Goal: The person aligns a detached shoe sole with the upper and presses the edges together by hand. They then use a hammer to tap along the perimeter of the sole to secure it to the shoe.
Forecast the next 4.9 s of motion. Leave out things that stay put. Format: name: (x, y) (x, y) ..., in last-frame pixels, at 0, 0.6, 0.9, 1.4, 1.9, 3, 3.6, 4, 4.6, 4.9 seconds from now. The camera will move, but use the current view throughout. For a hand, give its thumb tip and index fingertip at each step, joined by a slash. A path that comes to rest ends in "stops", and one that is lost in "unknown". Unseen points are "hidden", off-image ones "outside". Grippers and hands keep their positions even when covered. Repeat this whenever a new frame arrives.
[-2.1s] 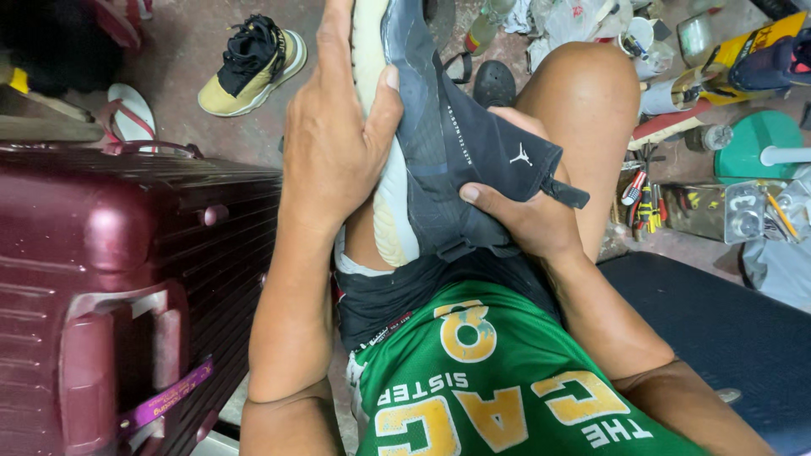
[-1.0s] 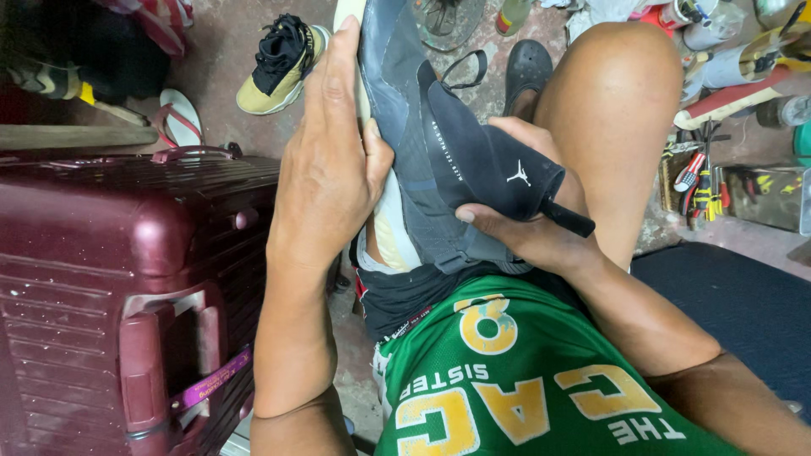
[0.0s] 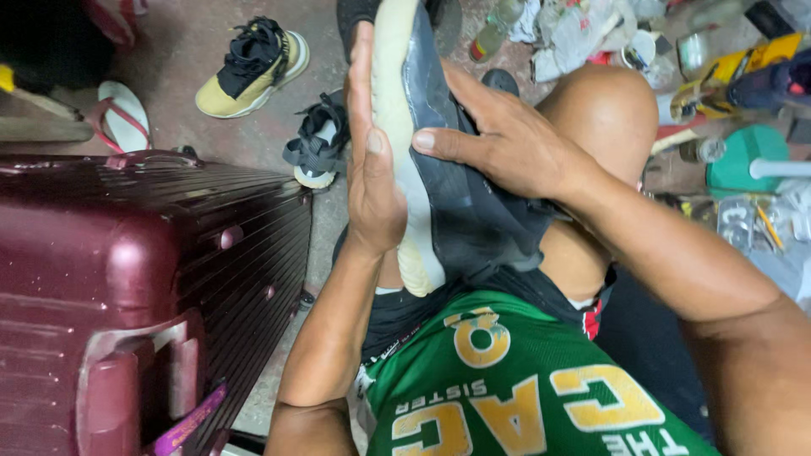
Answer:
dark gray Jordan sneaker with cream sole: (444, 158) (453, 163) (461, 167) (456, 182) (458, 182) (465, 192) (478, 201) (486, 196) (480, 209) (505, 206)
left hand: (375, 135)/(363, 54) (399, 136)/(377, 66) (413, 144)/(378, 74) (438, 123)/(369, 58) (429, 112)/(388, 60) (495, 231)/(382, 140) (468, 140)/(414, 107) (471, 145)/(427, 109) (478, 323)/(398, 224) (468, 311)/(418, 234)
right hand: (421, 142)/(417, 53) (438, 112)/(429, 47) (434, 124)/(432, 60) (442, 98)/(426, 61) (424, 101)/(394, 27) (462, 74)/(437, 55) (456, 91)/(438, 62) (476, 112)/(460, 99) (493, 149)/(481, 71) (549, 140)/(558, 47)

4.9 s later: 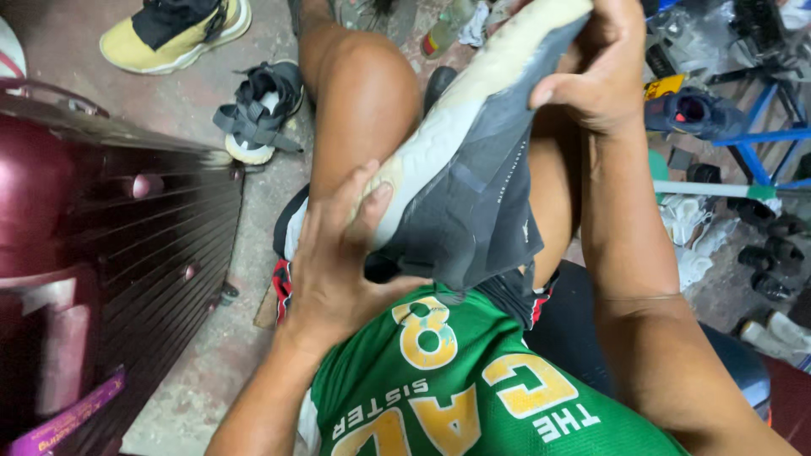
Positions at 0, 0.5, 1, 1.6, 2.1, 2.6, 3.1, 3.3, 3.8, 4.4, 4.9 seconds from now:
dark gray Jordan sneaker with cream sole: (471, 165) (438, 163) (409, 170) (374, 177) (368, 178) (387, 173) (406, 160) (402, 157) (400, 164) (415, 168) (415, 164)
left hand: (425, 281)/(379, 185) (348, 242)/(328, 114) (387, 191)/(275, 96) (383, 191)/(260, 65) (380, 190)/(264, 50) (383, 197)/(353, 19) (392, 182)/outside (391, 177)/outside (402, 154)/(382, 34) (389, 171)/(367, 47) (391, 214)/(374, 31)
right hand: (520, 95)/outside (516, 166)/(562, 95) (443, 170)/(449, 86) (385, 144)/(338, 47) (380, 140)/(330, 70) (401, 180)/(338, 58) (416, 136)/(391, 40) (414, 130)/(395, 34) (413, 126)/(401, 41) (425, 163)/(406, 64) (451, 208)/(440, 115)

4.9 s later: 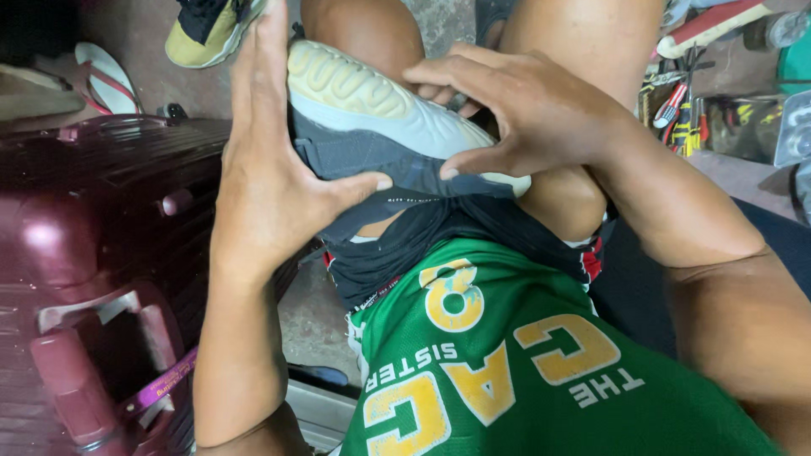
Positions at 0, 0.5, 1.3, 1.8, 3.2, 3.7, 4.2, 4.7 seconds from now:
dark gray Jordan sneaker with cream sole: (387, 139) (386, 141) (391, 139) (382, 133) (402, 93) (387, 84) (371, 82) (393, 111)
left hand: (382, 194)/(273, 18) (376, 190)/(272, 11) (381, 184)/(277, 24) (378, 183)/(270, 24) (481, 161)/(486, 115) (486, 160)/(487, 111) (475, 158)/(492, 106) (479, 168)/(457, 111)
right hand: (449, 173)/(407, 74) (444, 162)/(415, 92) (440, 149)/(414, 91) (475, 185)/(445, 104) (525, 129)/(516, 57) (509, 137)/(502, 47) (504, 130)/(498, 51) (509, 183)/(509, 82)

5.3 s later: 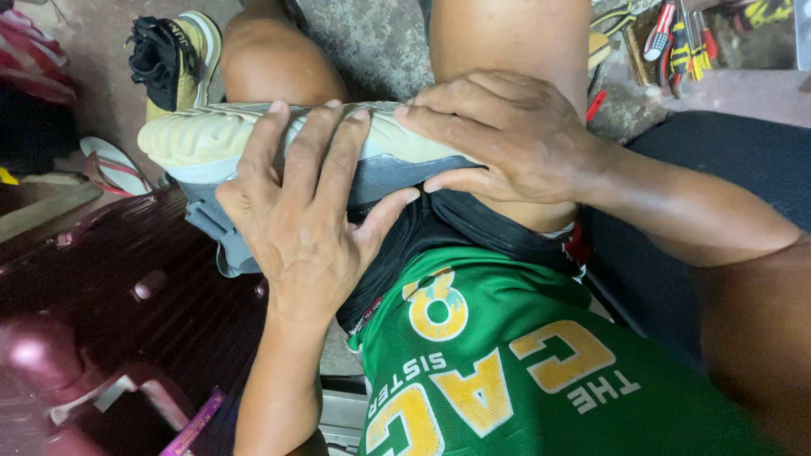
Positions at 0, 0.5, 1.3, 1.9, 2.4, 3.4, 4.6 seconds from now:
dark gray Jordan sneaker with cream sole: (304, 165) (302, 167) (302, 176) (287, 165) (285, 164) (300, 145) (306, 195)
left hand: (418, 188)/(354, 118) (410, 182)/(364, 125) (369, 188)/(291, 132) (401, 200)/(333, 125) (384, 179)/(326, 124) (384, 177)/(327, 127) (289, 203)/(192, 171)
right hand: (444, 190)/(407, 113) (442, 190)/(404, 119) (390, 173)/(347, 114) (394, 150)/(346, 108) (389, 149)/(348, 102) (379, 161)/(351, 105) (299, 186)/(203, 126)

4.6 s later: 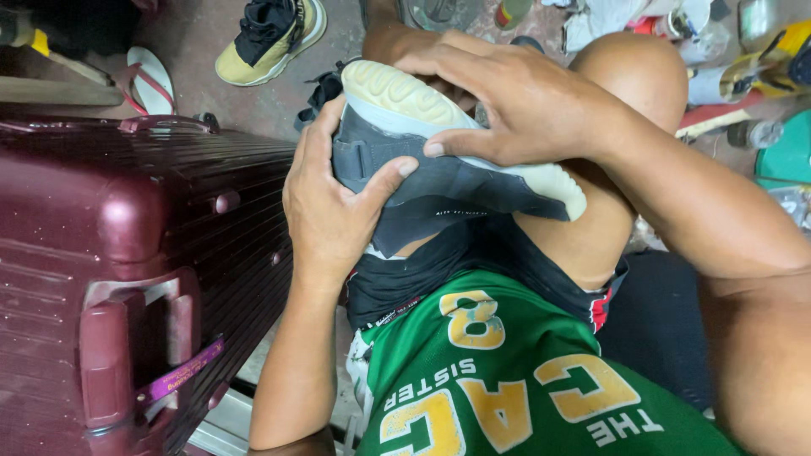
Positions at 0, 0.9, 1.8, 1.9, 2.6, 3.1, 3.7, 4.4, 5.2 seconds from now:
dark gray Jordan sneaker with cream sole: (437, 162) (429, 156) (431, 148) (438, 146) (450, 154) (450, 170) (478, 172) (494, 108) (520, 75)
left hand: (411, 165)/(344, 99) (415, 159)/(346, 88) (416, 148)/(339, 65) (417, 154)/(346, 72) (420, 156)/(346, 71) (422, 163)/(353, 80) (484, 200)/(452, 47) (449, 136)/(455, 108) (446, 87)/(479, 52)
right hand: (434, 152)/(398, 64) (455, 143)/(428, 41) (454, 153)/(427, 53) (452, 141)/(443, 32) (416, 117)/(394, 44) (394, 139)/(360, 62) (517, 131)/(443, 44) (654, 8)/outside (676, 118)/(568, 32)

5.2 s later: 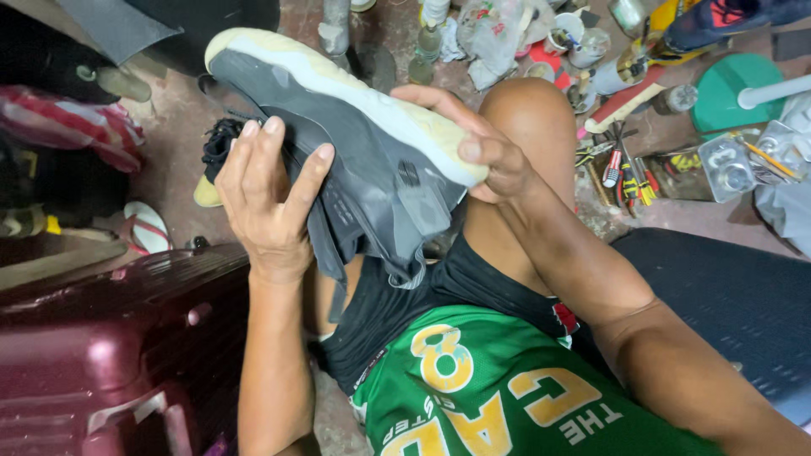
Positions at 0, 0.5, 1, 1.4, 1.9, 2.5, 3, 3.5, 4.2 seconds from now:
dark gray Jordan sneaker with cream sole: (355, 146) (310, 142) (298, 138) (285, 140) (284, 154) (281, 174) (275, 181) (283, 171) (322, 182)
left hand: (310, 169)/(313, 141) (256, 266)/(263, 250) (321, 196)/(269, 190) (278, 198)/(250, 186) (286, 215)/(259, 210) (330, 265)/(299, 257) (328, 258)/(289, 260) (331, 270)/(285, 262) (351, 290)/(269, 265)
right hand: (469, 148)/(391, 98) (408, 171)/(362, 108) (389, 115)/(337, 108) (365, 150)/(351, 104) (361, 169)/(358, 116) (348, 190)/(336, 139) (337, 193)/(329, 147) (361, 197)/(341, 150) (380, 140)/(349, 121)

